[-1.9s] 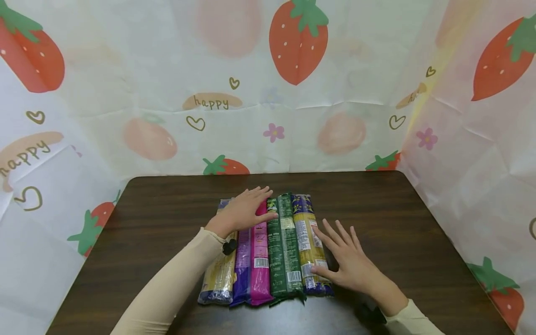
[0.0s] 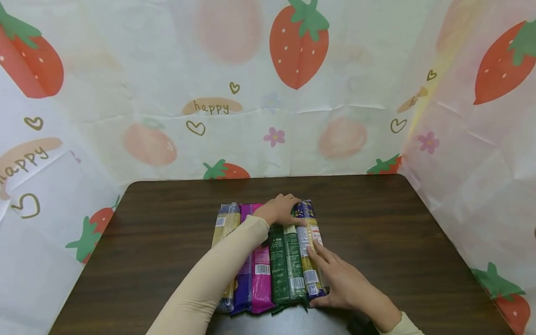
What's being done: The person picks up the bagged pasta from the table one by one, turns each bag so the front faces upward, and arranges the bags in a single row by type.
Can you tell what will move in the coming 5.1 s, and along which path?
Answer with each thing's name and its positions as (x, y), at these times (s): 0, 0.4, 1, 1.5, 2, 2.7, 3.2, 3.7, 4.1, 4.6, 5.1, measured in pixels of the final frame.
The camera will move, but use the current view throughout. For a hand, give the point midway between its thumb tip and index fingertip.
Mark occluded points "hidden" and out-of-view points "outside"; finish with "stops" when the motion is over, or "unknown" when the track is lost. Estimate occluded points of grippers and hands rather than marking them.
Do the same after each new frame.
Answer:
yellow pasta bag with ornate navy ends: (310, 248) (311, 248) (312, 246) (315, 240) (315, 234) (302, 233) (300, 232) (297, 236) (294, 236) (292, 233) (294, 227)
left hand: (299, 209) (299, 208) (300, 203) (303, 196) (298, 185) (284, 191) (280, 193) (276, 194) (274, 191) (273, 187) (270, 183)
right hand: (300, 266) (303, 265) (307, 262) (313, 258) (313, 253) (304, 251) (303, 249) (302, 246) (300, 244) (300, 244) (304, 238)

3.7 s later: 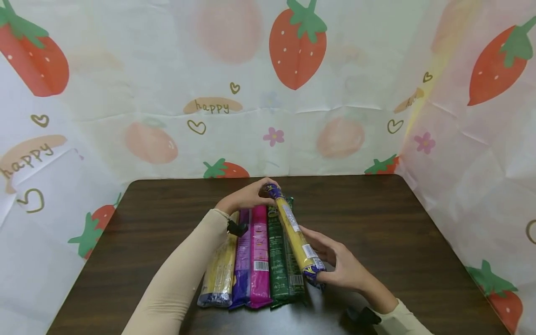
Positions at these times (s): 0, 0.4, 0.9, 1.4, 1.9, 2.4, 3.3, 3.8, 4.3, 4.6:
yellow pasta bag with ornate navy ends: (295, 233) (292, 233) (290, 230) (292, 224) (291, 221) (290, 218) (308, 213) (314, 216) (318, 218) (318, 220)
left hand: (274, 193) (273, 190) (272, 186) (269, 182) (268, 182) (266, 180) (286, 179) (294, 185) (298, 187) (298, 189)
right hand: (300, 243) (298, 240) (298, 241) (302, 235) (302, 232) (300, 236) (315, 233) (319, 234) stops

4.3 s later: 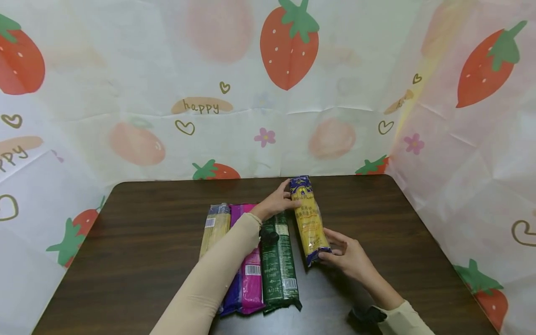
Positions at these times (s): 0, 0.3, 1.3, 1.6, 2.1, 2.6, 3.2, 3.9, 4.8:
left hand: (290, 188) (290, 190) (292, 193) (292, 193) (284, 194) (270, 199) (267, 206) stops
right hand: (314, 236) (315, 236) (317, 239) (318, 240) (314, 237) (294, 240) (276, 263) (269, 273) (274, 268)

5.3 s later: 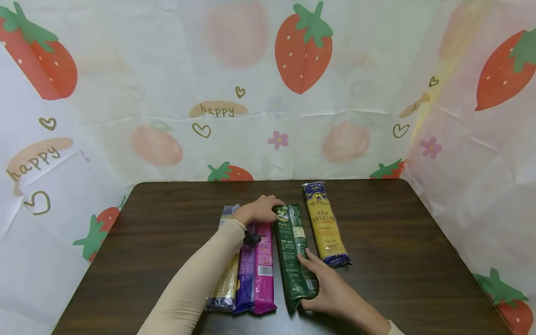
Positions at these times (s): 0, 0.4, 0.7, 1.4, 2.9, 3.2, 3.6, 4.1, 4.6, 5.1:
green pasta bag with red label: (295, 255) (297, 253) (296, 251) (295, 244) (290, 230) (288, 227) stops
left hand: (277, 207) (279, 208) (278, 206) (274, 201) (264, 191) stops
right hand: (292, 269) (294, 266) (295, 265) (297, 259) (296, 244) (295, 243) (297, 243) (300, 241) (303, 238) (294, 245)

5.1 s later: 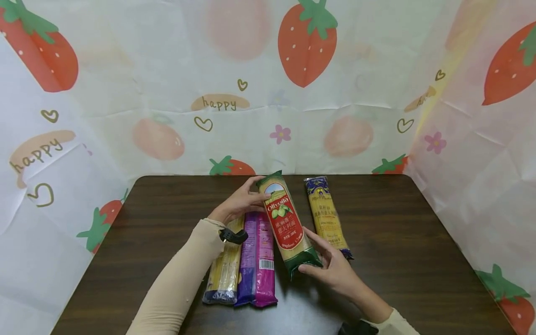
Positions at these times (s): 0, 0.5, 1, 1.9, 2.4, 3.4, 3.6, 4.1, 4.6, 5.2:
left hand: (264, 184) (272, 185) (281, 186) (279, 188) (279, 188) (266, 192) (258, 195) (256, 205) stops
right hand: (296, 240) (295, 244) (297, 243) (294, 239) (296, 240) (285, 245) (275, 249) (260, 266) (254, 269) (253, 270)

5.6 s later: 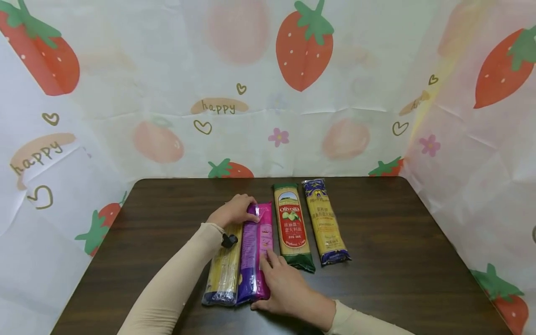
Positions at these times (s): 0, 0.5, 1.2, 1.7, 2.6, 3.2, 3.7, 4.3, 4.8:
pink and purple pasta bag: (256, 252) (257, 252) (260, 242) (262, 235) (265, 229) stops
left hand: (256, 209) (256, 208) (250, 193) (249, 193) (249, 190) (249, 186) (246, 183) stops
right hand: (253, 271) (256, 269) (260, 260) (263, 252) (265, 243) (268, 239) stops

